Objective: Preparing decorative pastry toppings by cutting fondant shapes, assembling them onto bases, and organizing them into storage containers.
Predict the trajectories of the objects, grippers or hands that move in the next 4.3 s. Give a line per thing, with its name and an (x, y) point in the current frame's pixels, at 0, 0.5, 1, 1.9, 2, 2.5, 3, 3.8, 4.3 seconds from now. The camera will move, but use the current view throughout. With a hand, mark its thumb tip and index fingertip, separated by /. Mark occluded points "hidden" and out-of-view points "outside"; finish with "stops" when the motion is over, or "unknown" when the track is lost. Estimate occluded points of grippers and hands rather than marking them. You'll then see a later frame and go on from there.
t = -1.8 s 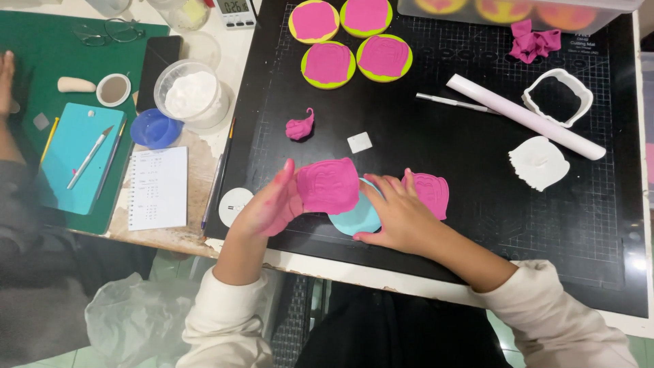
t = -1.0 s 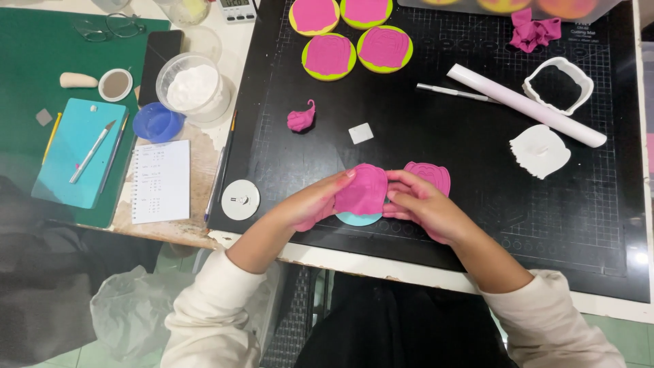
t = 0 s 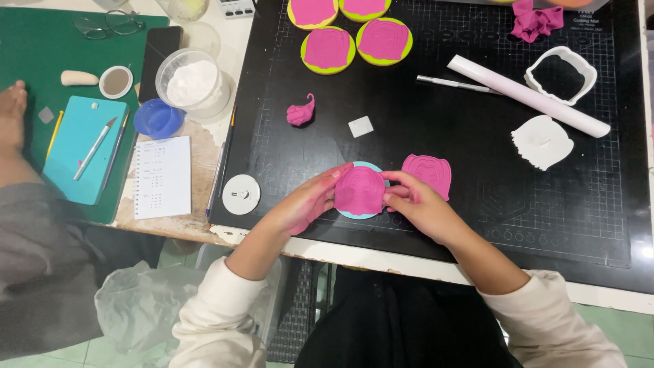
left hand: (337, 174)/(353, 165) (339, 175)/(354, 165) (340, 175)/(354, 165) (342, 177)/(352, 165) (343, 176)/(352, 164) (341, 173)/(347, 157) (343, 169)/(347, 154) (318, 192)/(342, 166) (313, 194)/(332, 164)

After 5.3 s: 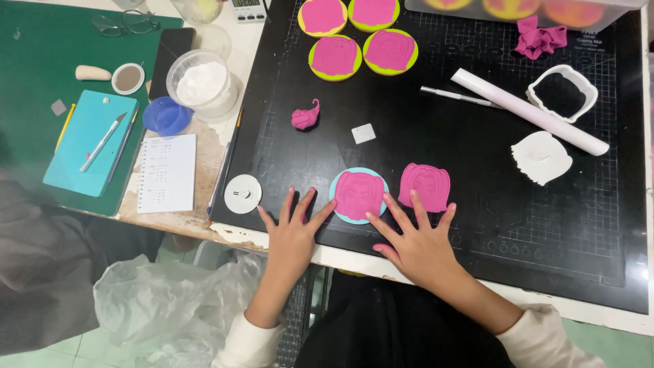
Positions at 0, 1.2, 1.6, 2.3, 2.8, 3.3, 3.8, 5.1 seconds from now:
pink embossed fondant cutout: (359, 195) (359, 188) (397, 113) (402, 73) (387, 72) stops
round blue-topped cookie: (359, 195) (358, 189) (396, 115) (401, 74) (387, 73) stops
clear plastic container: hidden outside outside outside outside outside outside (405, 253)
clear plastic container lid: hidden outside outside outside outside outside outside (406, 250)
round pink-topped cookie: hidden outside outside outside outside outside outside (519, 318)
left hand: (306, 225)/(336, 203) (361, 220)/(368, 160) (398, 136)/(407, 71) (406, 98)/(416, 39) (371, 142)/(342, 92) (313, 192)/(280, 162) (323, 196)/(301, 166) (358, 159)/(371, 168)
right hand: (375, 245)/(368, 216) (562, 178)/(580, 141) (574, 154)/(592, 116) (633, 119)/outside outside outside outside (593, 295)/(519, 255)

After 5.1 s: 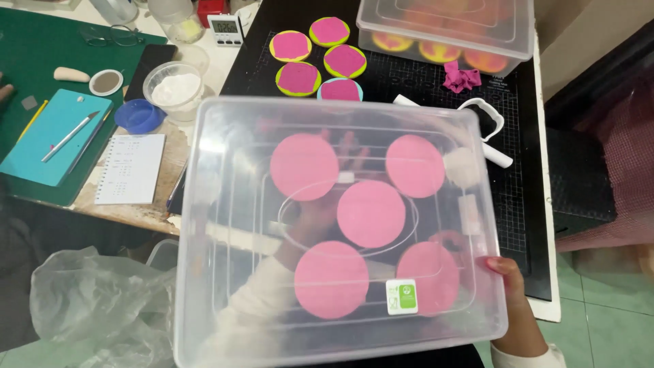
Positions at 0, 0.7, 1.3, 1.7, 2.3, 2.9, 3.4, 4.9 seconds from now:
clear plastic container: (342, 233) (339, 245) (337, 247) (334, 246) (334, 245) (335, 240) (333, 232) (489, 65)
clear plastic container lid: (342, 230) (342, 243) (362, 237) (451, 183) (539, 130) (380, 246) (385, 247) (467, 101)
round pink-topped cookie: (427, 278) (423, 290) (418, 292) (419, 295) (427, 291) (432, 286) (447, 278) (571, 97)
left hand: (306, 153)/(318, 162) (332, 145)/(356, 142) (327, 157)/(352, 150) (323, 157)/(348, 147) (326, 146)/(364, 128) (307, 132)/(299, 115) (279, 132)/(295, 134) outside/(395, 19)
right hand: (488, 262)/(438, 239) (454, 111)/(463, 129) (605, 221)/(589, 123) unknown

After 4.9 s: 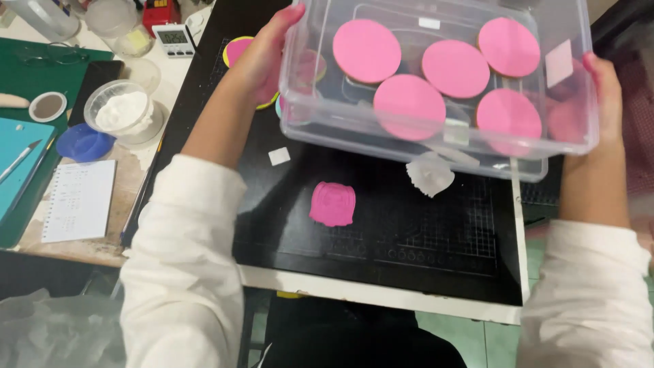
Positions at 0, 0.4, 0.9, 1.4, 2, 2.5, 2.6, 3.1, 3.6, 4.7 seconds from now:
clear plastic container: (437, 74) (426, 20) outside (402, 22) stops
clear plastic container lid: (419, 112) (415, 53) (403, 20) (405, 37) stops
round pink-topped cookie: (509, 122) (480, 60) (465, 19) (459, 15) outside (361, 183) (366, 180) (378, 172) stops
small square plastic scraper: (279, 156) (279, 156) (279, 156) (279, 156) (279, 156) (279, 156) (279, 156) (277, 162) (303, 140) (319, 177)
left hand: (299, 8)/(327, 31) outside outside outside (261, 182)/(264, 167) (269, 198)/(272, 183) (267, 198)/(271, 183) (244, 189)/(252, 183) (301, 195)/(318, 187) (280, 168)/(285, 164)
right hand: (588, 55)/(559, 51) (533, 15)/(521, 14) outside (438, 24)/outside (433, 17)/outside (368, 217)/(347, 161) (371, 211)/(353, 159) (275, 169)/(265, 152) (298, 146)/(297, 133) (316, 178)/(312, 171)

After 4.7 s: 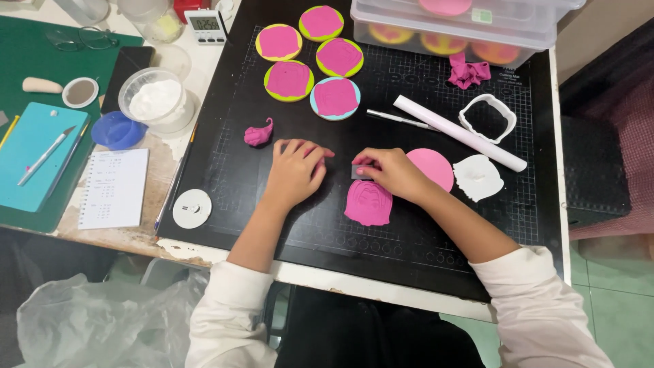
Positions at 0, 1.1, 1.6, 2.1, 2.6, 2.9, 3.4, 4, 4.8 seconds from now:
small square plastic scraper: (361, 172) (362, 158) (365, 148) (380, 174) (378, 173) (377, 172) (366, 173) (370, 175) hidden
left hand: (321, 162)/(327, 157) (341, 173)/(340, 154) (334, 161)/(320, 167) (278, 147)/(273, 116) (284, 144)/(273, 119) (286, 144)/(276, 121) (288, 143)/(280, 123) (290, 143)/(284, 127) (346, 170)/(358, 157)
right hand: (358, 173)/(354, 165) (363, 158)/(362, 154) (368, 150)/(371, 146) (379, 173)/(376, 166) (376, 174)/(374, 166) (375, 173)/(373, 164) (364, 173)/(361, 166) (369, 178)/(367, 173) (371, 202)/(371, 194)

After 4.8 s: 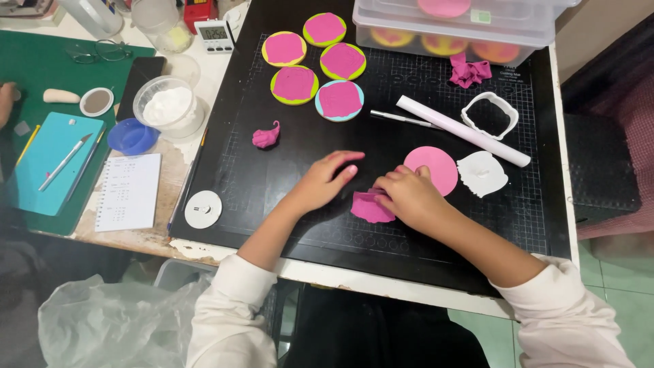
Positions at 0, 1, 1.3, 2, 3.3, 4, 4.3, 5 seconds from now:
pink embossed fondant cutout: (372, 206) (340, 214) (309, 204) (265, 201) (385, 215) stops
round pink-topped cookie: (432, 170) (432, 170) (432, 170) (397, 209) (387, 220) stops
small square plastic scraper: hidden (400, 128) (410, 136) (369, 164) stops
left hand: (353, 167)/(364, 154) (306, 177)/(352, 194) (268, 177)/(313, 181) (215, 186)/(261, 181) (373, 192)/(399, 195) (389, 197)/(390, 186) (382, 197)/(381, 180) (381, 203)/(383, 182)
right hand: (378, 199)/(377, 191) (398, 127)/(398, 127) (412, 137)/(412, 136) (382, 184)/(385, 150) (417, 201)/(392, 189) (410, 209)/(397, 196) (409, 212)/(398, 203) (409, 213)/(399, 201)

